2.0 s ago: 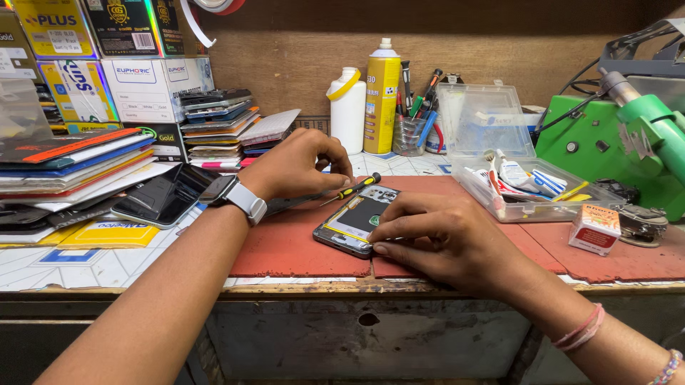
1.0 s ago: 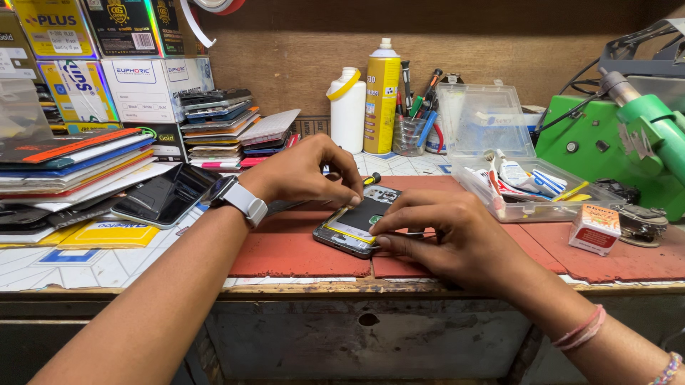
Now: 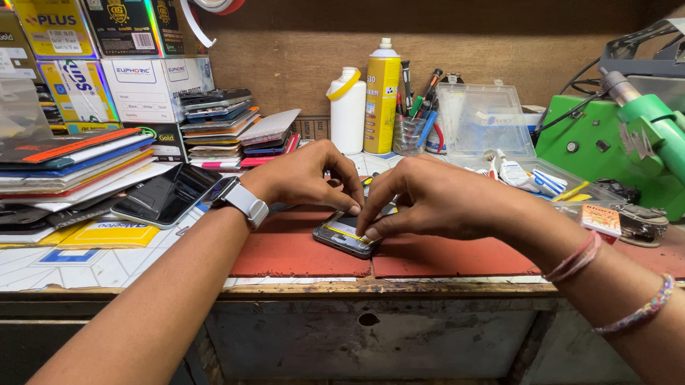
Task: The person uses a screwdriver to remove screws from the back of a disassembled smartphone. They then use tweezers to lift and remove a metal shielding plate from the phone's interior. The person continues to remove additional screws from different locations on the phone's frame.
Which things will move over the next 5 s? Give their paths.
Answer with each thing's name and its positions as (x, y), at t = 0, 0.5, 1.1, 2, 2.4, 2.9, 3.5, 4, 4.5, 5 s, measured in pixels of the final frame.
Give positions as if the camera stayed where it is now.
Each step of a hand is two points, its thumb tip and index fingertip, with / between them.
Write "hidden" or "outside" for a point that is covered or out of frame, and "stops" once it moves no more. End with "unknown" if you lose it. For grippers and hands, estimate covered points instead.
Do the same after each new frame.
black and yellow screwdriver: (367, 182) (367, 182) (353, 189) (384, 193) (386, 185) (375, 187) (374, 187) stops
metal tweezers: hidden hidden (442, 199) hidden hidden (492, 236) stops
left hand: (353, 214)/(357, 206) (357, 204)/(356, 199) (343, 189)/(337, 181) (364, 203)/(372, 206) (365, 208)/(373, 202) (358, 203)/(367, 197) (357, 204)/(367, 197) (356, 205)/(367, 197) (354, 212)/(375, 203) (356, 211)/(376, 199)
right hand: (375, 239)/(364, 228) (406, 211)/(398, 195) (437, 205)/(430, 185) (382, 173)/(408, 137) (381, 167)/(400, 127) (370, 175)/(385, 123) (368, 175)/(384, 124) (366, 178)/(378, 124) (378, 175)/(376, 124) (376, 184)/(376, 124)

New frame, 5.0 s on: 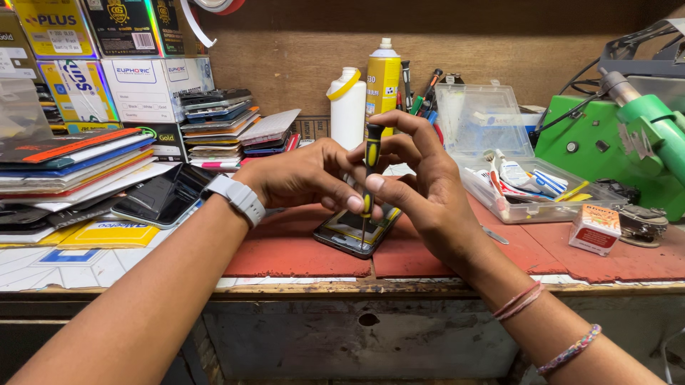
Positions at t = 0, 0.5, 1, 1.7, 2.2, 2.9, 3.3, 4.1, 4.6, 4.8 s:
black and yellow screwdriver: (369, 185) (366, 183) (368, 182) (368, 153) (341, 181) (360, 185) stops
metal tweezers: (489, 232) (489, 232) (489, 232) (489, 232) (438, 222) (383, 212) hidden hidden hidden hidden
left hand: (356, 209)/(375, 198) (360, 212)/(373, 195) (364, 212)/(368, 198) (353, 171)/(362, 173) (334, 191)/(330, 182) (360, 197)/(356, 194) (347, 230)/(348, 221) stops
right hand: (376, 183)/(376, 122) (373, 188)/(373, 121) (370, 186)/(374, 119) (398, 164)/(418, 115) (445, 202)/(447, 185) (396, 213)/(386, 211) (380, 241)/(368, 228) (379, 252)/(372, 242) (377, 255)/(368, 242) (378, 258)/(367, 248)

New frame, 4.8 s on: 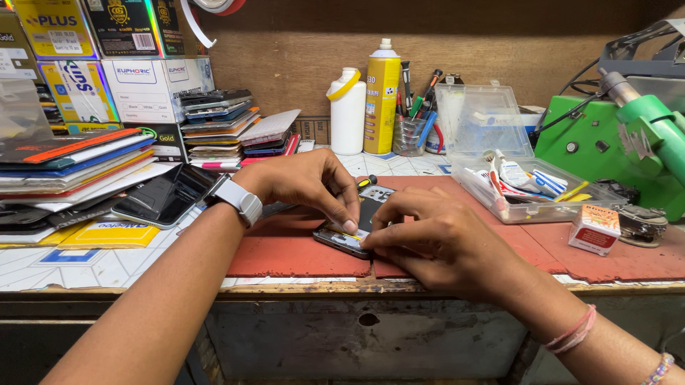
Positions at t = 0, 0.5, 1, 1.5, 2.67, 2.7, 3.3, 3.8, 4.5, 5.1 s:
opened smartphone with exposed battery: (362, 220) (362, 220) (361, 221) (361, 222) (380, 184) (383, 182) (377, 192) (383, 186) (375, 205) (391, 179)
metal tweezers: hidden (412, 239) (405, 231) hidden (446, 221) stops
left hand: (347, 232)/(352, 224) (348, 228)/(354, 223) (350, 227)/(355, 221) (352, 223)/(355, 219) (379, 202)/(359, 152) (374, 202)/(357, 150) (342, 201)/(350, 183) (331, 141)/(349, 178) (313, 116)/(332, 166) (333, 162)/(329, 179)
right hand: (378, 258)/(368, 248) (382, 252)/(370, 236) (380, 243)/(367, 235) (379, 240)/(369, 230) (414, 168)/(435, 138) (414, 165)/(438, 136) (406, 194)/(407, 165) (414, 192)/(417, 176) (405, 207)/(405, 195) (421, 173)/(426, 148)

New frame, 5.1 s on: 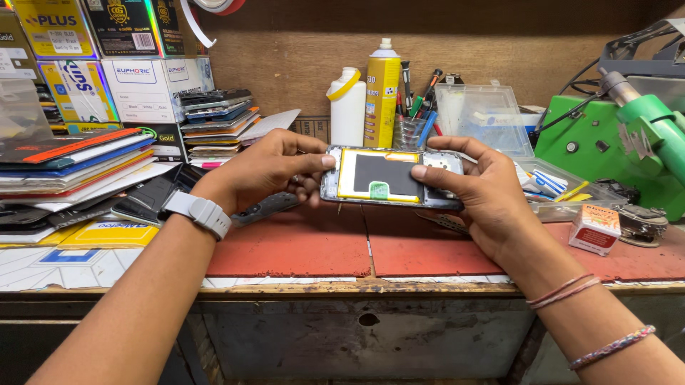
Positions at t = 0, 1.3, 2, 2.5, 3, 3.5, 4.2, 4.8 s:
opened smartphone with exposed battery: (392, 178) (376, 236) stops
black and yellow screwdriver: (339, 207) (346, 168) (328, 187) (326, 187) (322, 186) (318, 187) stops
left hand: (333, 161)/(329, 178) (349, 168)/(345, 177) (317, 194)/(325, 198) (316, 192)/(326, 193) (312, 197)/(317, 198) (310, 205)/(321, 199) (320, 213)/(323, 202) (311, 217)/(318, 202)
right hand: (421, 172)/(427, 147) (396, 212)/(405, 204) (327, 183)/(327, 126) (327, 184)/(327, 125) (321, 185)/(322, 120) (328, 173)/(315, 124) (330, 168)/(315, 122) (330, 175)/(317, 121)

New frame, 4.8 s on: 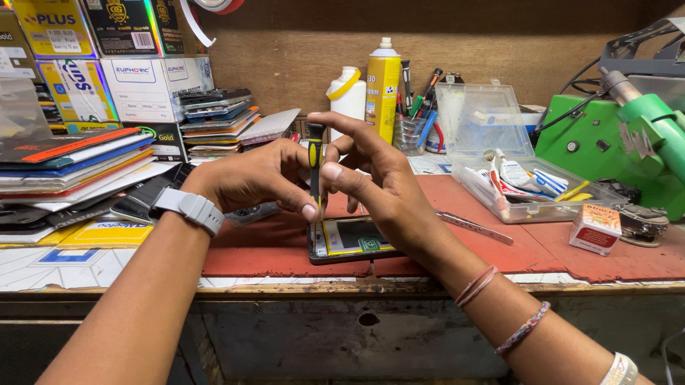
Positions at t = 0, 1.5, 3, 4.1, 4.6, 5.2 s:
left hand: (311, 215)/(318, 201) (306, 206)/(319, 201) (306, 208)/(322, 204) (313, 207)/(311, 204) (305, 203)/(324, 195) (305, 211)/(326, 197)
right hand: (329, 173)/(316, 119) (314, 200)/(316, 118) (304, 211)/(320, 112) (317, 207)/(320, 119) (331, 204)/(319, 119) (330, 202)/(318, 119)

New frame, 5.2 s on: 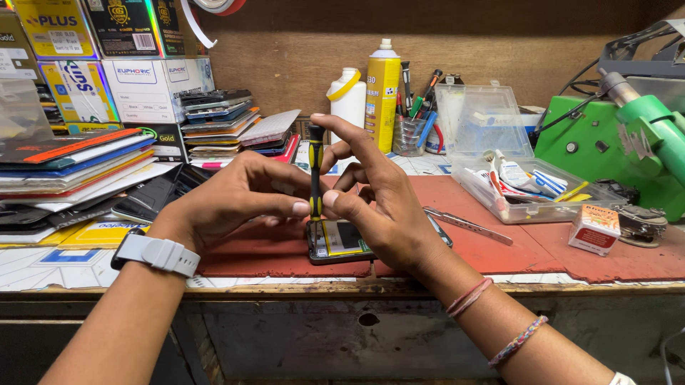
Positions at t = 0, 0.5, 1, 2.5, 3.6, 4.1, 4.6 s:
left hand: (306, 212)/(327, 197) (305, 214)/(326, 197) (320, 211)/(313, 196) (310, 214)/(327, 201) (308, 208)/(323, 204) (309, 209)/(323, 205) (305, 205)/(317, 205)

